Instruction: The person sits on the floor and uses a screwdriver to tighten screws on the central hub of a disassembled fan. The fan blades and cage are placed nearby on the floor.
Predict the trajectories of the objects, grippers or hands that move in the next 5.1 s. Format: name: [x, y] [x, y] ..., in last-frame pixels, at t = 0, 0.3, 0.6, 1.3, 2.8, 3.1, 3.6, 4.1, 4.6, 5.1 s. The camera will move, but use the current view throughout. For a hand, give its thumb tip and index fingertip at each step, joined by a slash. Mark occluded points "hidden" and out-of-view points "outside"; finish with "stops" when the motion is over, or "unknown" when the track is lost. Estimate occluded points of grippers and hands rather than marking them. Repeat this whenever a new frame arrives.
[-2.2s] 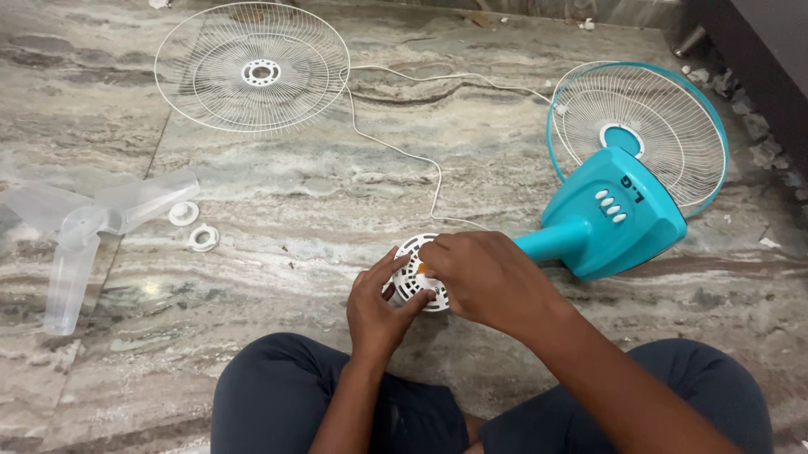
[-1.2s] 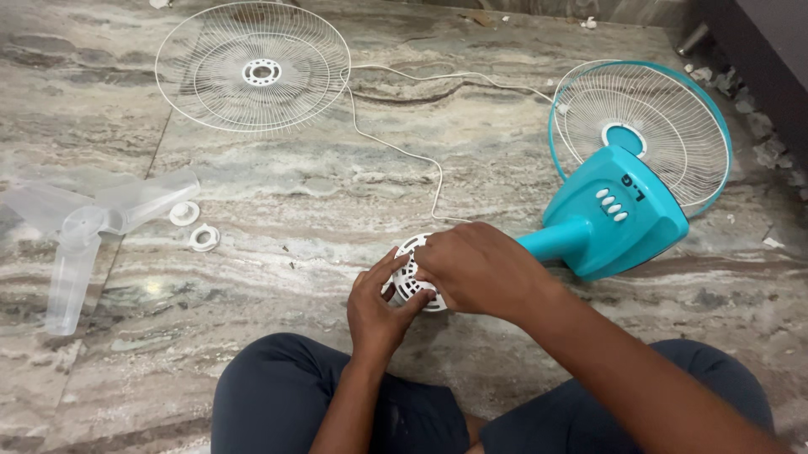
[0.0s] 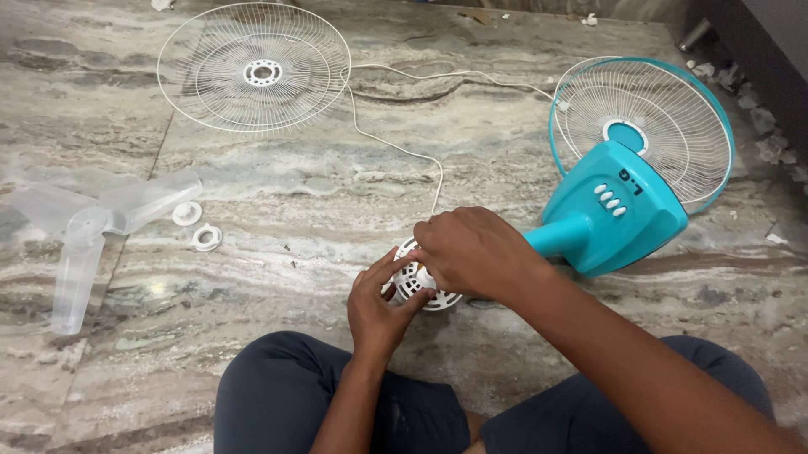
right hand: [422, 256]/[439, 254] [404, 256]/[425, 254] [422, 273]/[426, 259] [400, 264]/[423, 262] [408, 249]/[425, 249] [427, 262]/[427, 254] [424, 265]/[426, 257] [427, 267]/[425, 259] [431, 270]/[416, 267] [430, 281]/[427, 275]

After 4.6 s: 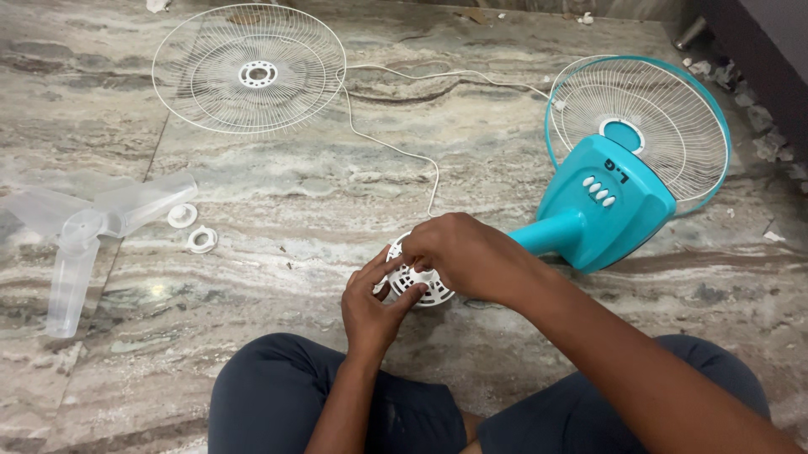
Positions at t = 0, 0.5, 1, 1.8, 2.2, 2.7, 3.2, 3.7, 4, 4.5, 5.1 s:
amber-handled screwdriver: hidden hidden hidden hidden hidden [507, 230] [505, 251] [503, 271] [508, 254] [490, 270] [489, 271]
teal fan stand with white motor hub: [552, 231] [551, 230] [551, 230] [547, 232] [544, 235] [559, 237] [552, 245] [543, 245] [557, 243] [575, 260] [578, 255]
left hand: [424, 288]/[402, 256] [424, 287]/[403, 256] [425, 288]/[403, 256] [419, 287]/[401, 255] [416, 288]/[398, 256] [437, 302]/[392, 247] [430, 283]/[390, 227] [420, 284]/[375, 226] [428, 280]/[382, 224] [421, 313]/[394, 235] [310, 278]/[294, 277]
right hand: [426, 266]/[410, 262] [425, 276]/[421, 270] [426, 275]/[421, 267] [399, 253]/[419, 255] [394, 253]/[409, 254] [488, 231]/[499, 234] [498, 288]/[488, 233] [491, 275]/[501, 259] [502, 255]/[505, 231] [473, 292]/[483, 243] [490, 283]/[476, 249]

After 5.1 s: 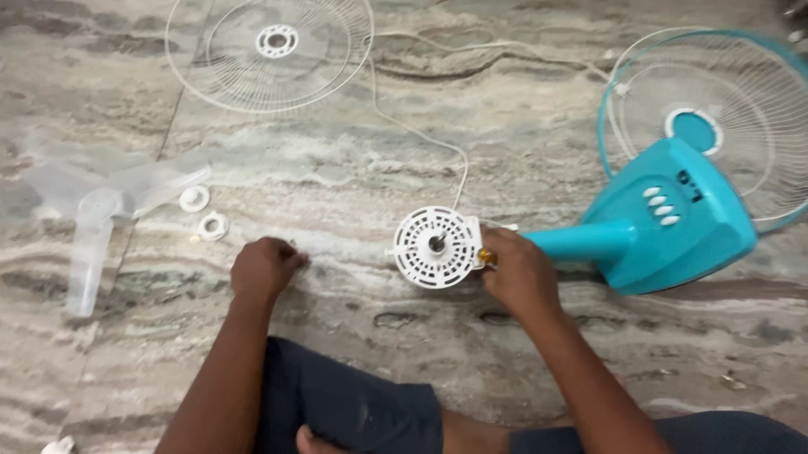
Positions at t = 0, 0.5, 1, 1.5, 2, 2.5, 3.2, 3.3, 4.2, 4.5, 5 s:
amber-handled screwdriver: [486, 257] [484, 265] [479, 264] [473, 262] stops
teal fan stand with white motor hub: [583, 242] [570, 235] [552, 230] [547, 230] stops
left hand: [307, 259]/[293, 258] [299, 256]/[291, 256] [403, 243]/[407, 234] [409, 242]/[418, 223] [404, 242]/[416, 219] [402, 237]/[408, 232] [403, 245]/[410, 241] [405, 247]/[408, 245] [405, 243]/[410, 236] stops
right hand: [488, 270]/[474, 233] [487, 268]/[467, 232] [475, 269]/[455, 237] [467, 271]/[452, 236] [466, 273]/[452, 235] stops

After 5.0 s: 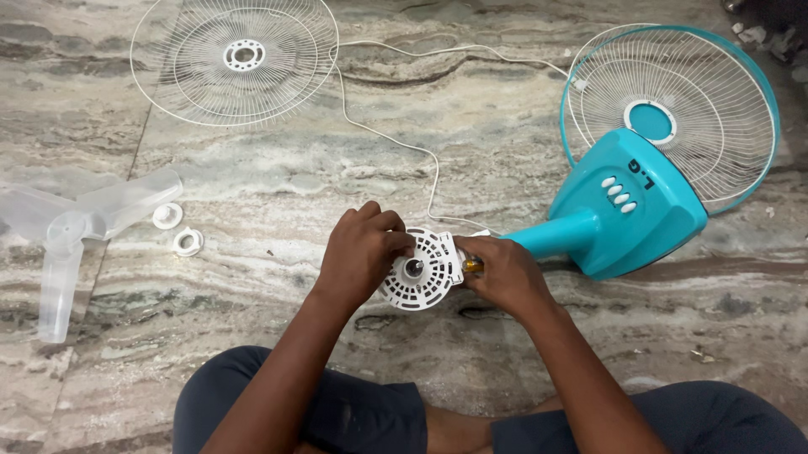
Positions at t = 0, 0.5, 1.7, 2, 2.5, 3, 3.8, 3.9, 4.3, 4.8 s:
amber-handled screwdriver: [471, 266] [472, 267] [473, 267] [472, 267] [473, 266] [472, 269] [457, 215] [440, 224] stops
left hand: [405, 253]/[410, 245] [404, 256]/[404, 239] [405, 256]/[401, 248] [403, 256]/[402, 249] [405, 253]/[400, 248] [399, 250]/[402, 238] [406, 250]/[402, 228] stops
right hand: [463, 279]/[451, 238] [462, 279]/[452, 238] [464, 277]/[453, 240] [463, 279]/[453, 240] [464, 279]/[454, 239] [463, 281]/[453, 241] [454, 220]/[454, 202] [439, 226]/[436, 210] [439, 226]/[430, 215] [437, 231]/[425, 221]

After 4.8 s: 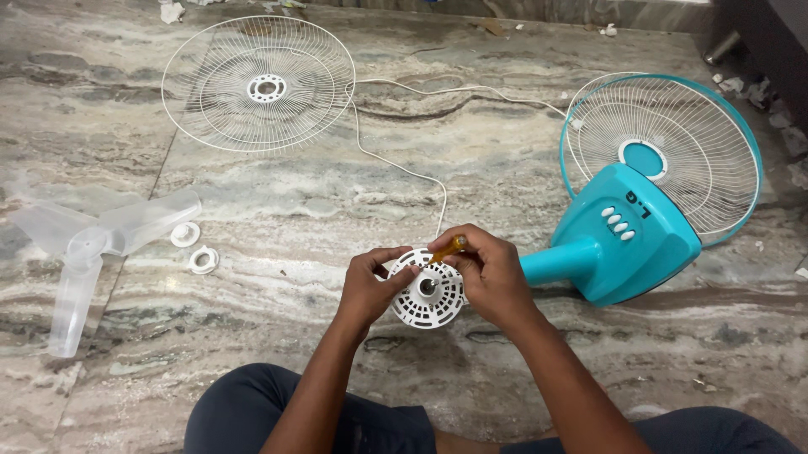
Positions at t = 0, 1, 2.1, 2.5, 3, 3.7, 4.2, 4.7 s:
amber-handled screwdriver: [446, 251] [420, 264] [427, 258] [430, 256] [425, 260] [421, 262] [425, 258] hidden
right hand: [449, 255]/[438, 246] [421, 266]/[413, 249] [429, 263]/[438, 258] [426, 257]/[434, 250] [426, 269]/[433, 261] [423, 273]/[423, 266] [426, 266]/[433, 259] [405, 246]/[425, 242]

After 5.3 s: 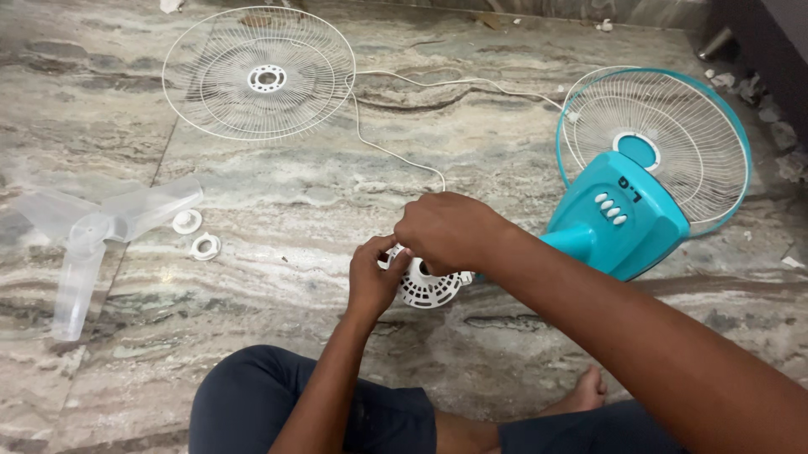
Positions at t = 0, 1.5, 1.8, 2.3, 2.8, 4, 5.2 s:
amber-handled screwdriver: hidden [433, 238] [432, 237] [430, 238] hidden hidden [459, 234]
right hand: [426, 254]/[428, 246] [438, 239]/[441, 235] [437, 239]/[441, 235] [440, 240]/[443, 238] [436, 253]/[434, 246] [429, 240]/[437, 234] [460, 234]/[462, 230]

